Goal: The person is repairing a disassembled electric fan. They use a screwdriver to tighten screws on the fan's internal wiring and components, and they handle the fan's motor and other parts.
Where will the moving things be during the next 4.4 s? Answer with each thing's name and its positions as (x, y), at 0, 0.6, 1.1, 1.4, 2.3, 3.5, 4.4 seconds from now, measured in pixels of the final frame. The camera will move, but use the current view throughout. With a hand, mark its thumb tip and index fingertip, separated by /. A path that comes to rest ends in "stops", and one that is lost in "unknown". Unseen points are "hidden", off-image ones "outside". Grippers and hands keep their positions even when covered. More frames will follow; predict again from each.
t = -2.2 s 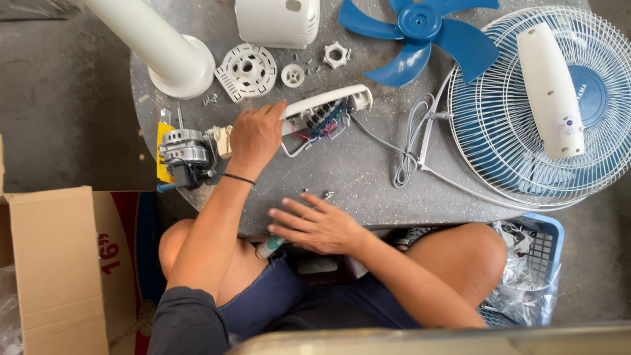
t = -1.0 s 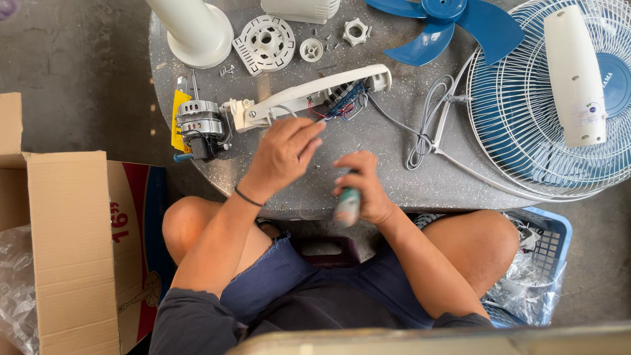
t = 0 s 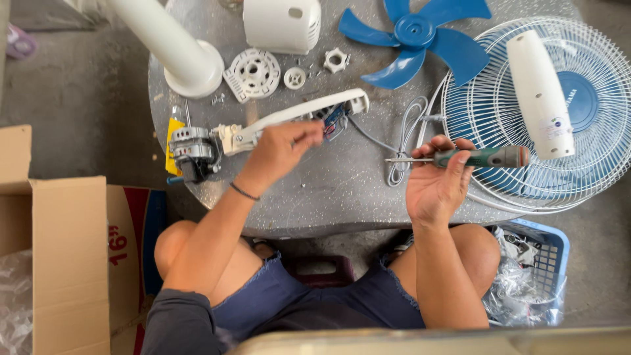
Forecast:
green-handled screwdriver: (471, 158) (569, 170) (551, 168) (518, 165) (530, 170) (323, 198) (338, 191)
left hand: (314, 140)/(320, 127) (396, 106)/(395, 107) (375, 117)/(383, 107) (285, 191)/(282, 179) (372, 162)/(372, 160) (281, 169)/(279, 164) (319, 155)/(320, 129)
right hand: (467, 155)/(463, 143) (562, 166)/(551, 153) (548, 165)/(536, 153) (516, 164)/(502, 151) (525, 164)/(525, 146) (331, 200)/(322, 189) (352, 170)/(354, 158)

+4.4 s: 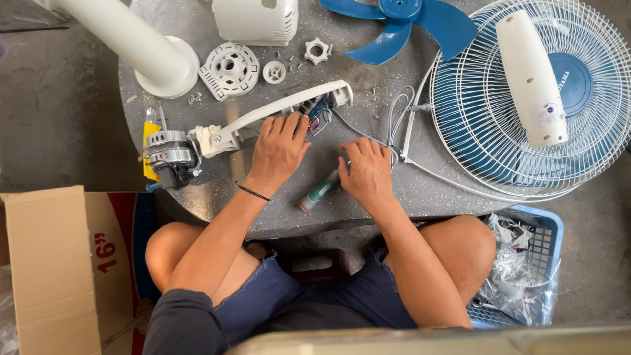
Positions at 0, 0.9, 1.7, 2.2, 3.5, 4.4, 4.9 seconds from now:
blue and black push-button switch assembly: (315, 114) (314, 120) (311, 122) (315, 123) (334, 115) (331, 135) (332, 141)
left hand: (307, 146)/(305, 118) (314, 147)/(318, 135) (298, 147)/(285, 130) (308, 145)/(298, 131) (321, 139)/(317, 126) (322, 146)/(325, 127) (328, 160)/(330, 134)
right hand: (342, 159)/(343, 147) (345, 164)/(352, 146) (337, 154)/(339, 140) (324, 142)/(326, 124) (343, 128)/(346, 114) (340, 133)/(337, 123) (334, 135)/(329, 128)

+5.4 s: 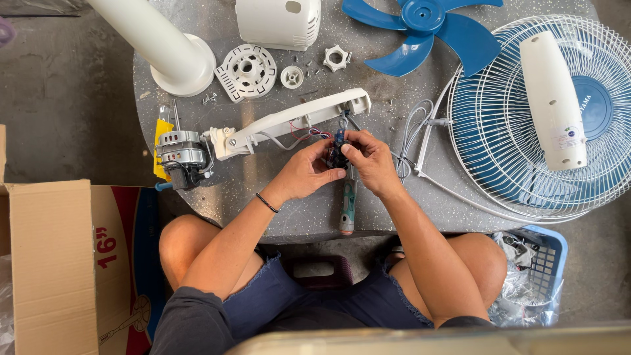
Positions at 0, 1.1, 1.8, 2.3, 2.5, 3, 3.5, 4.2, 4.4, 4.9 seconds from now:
blue and black push-button switch assembly: (338, 149) (332, 142) (332, 142) (331, 143) (331, 142) (325, 142) stops
left hand: (345, 175)/(345, 144) (328, 149)/(330, 130) (328, 149)/(331, 133) (329, 147)/(333, 132) (328, 146)/(332, 129) (323, 153)/(330, 125) (327, 153)/(331, 130) (331, 160)/(333, 130) (326, 159)/(333, 128) (325, 149)/(331, 132)
right hand: (344, 148)/(339, 139) (341, 167)/(337, 142) stops

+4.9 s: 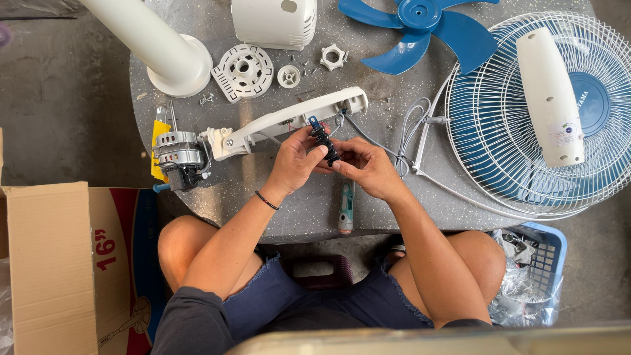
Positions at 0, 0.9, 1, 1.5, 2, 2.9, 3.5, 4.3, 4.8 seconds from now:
blue and black push-button switch assembly: (323, 140) (323, 143) (324, 143) (322, 144) (332, 141) (338, 127) (328, 125) (324, 121) (326, 114)
left hand: (324, 149)/(329, 132) (318, 144)/(324, 128) (314, 143)/(323, 127) (311, 136)/(322, 125) (323, 144)/(326, 126) (313, 148)/(310, 139) (314, 138)/(307, 127) (301, 136)/(300, 123) (300, 131)/(296, 122)
right hand: (336, 166)/(333, 146) (335, 169)/(332, 150) (336, 168)/(333, 150) (333, 170)/(330, 150) (334, 171)/(340, 142) (357, 137)/(359, 120) (350, 127)/(348, 121) (348, 112)/(339, 109) (354, 117)/(356, 109)

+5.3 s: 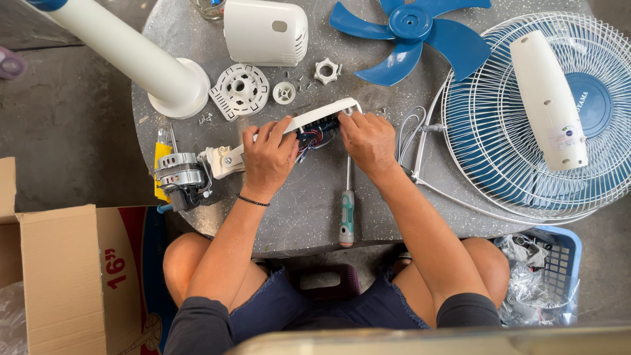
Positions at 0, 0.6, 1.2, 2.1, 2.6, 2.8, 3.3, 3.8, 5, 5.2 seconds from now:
small metal screw: hidden hidden hidden hidden hidden hidden hidden hidden (366, 130) (348, 197)
left hand: (295, 142)/(292, 136) (295, 141)/(293, 133) (294, 139)/(293, 133) (296, 136)/(289, 117) (294, 132)/(291, 118) (293, 131)/(289, 117) (298, 135)/(298, 120) (296, 136)/(294, 118) (313, 178)/(318, 167) (342, 202)/(356, 200)
right hand: (343, 126)/(341, 116) (333, 144)/(335, 131) (331, 146)/(332, 132) (328, 147)/(328, 134) (332, 141)/(333, 123) (343, 139)/(341, 127) (417, 130)/(418, 120) (400, 120)/(402, 113) (370, 146)/(373, 139) (351, 204)/(351, 198)

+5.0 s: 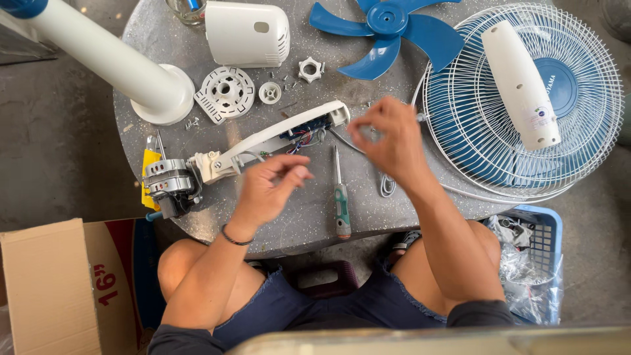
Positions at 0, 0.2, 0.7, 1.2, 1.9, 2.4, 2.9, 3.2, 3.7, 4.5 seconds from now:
green-handled screwdriver: (341, 199) (341, 199) (341, 199) (349, 217) (334, 285) (306, 276) (346, 228) (354, 220) (330, 205) (316, 192)
small metal screw: (350, 125) (336, 189) (346, 213) (290, 217) (279, 248) (252, 239) (314, 175) (327, 165) (300, 160) hidden
left hand: (301, 174)/(306, 164) (332, 195)/(345, 193) (338, 213)/(345, 212) (283, 221)/(286, 218) (272, 246)/(279, 241) (247, 245)/(251, 238) (260, 217)/(263, 207) (244, 175)/(235, 162) (277, 150)/(280, 117) (278, 145)/(280, 119)
right hand: (355, 141)/(357, 133) (340, 196)/(340, 188) (351, 223)/(355, 213) (349, 235)/(357, 206) (335, 304)/(332, 280) (312, 295)/(304, 268) (350, 249)/(350, 224) (358, 241)/(360, 217) (335, 221)/(337, 202) (318, 206)/(322, 186)

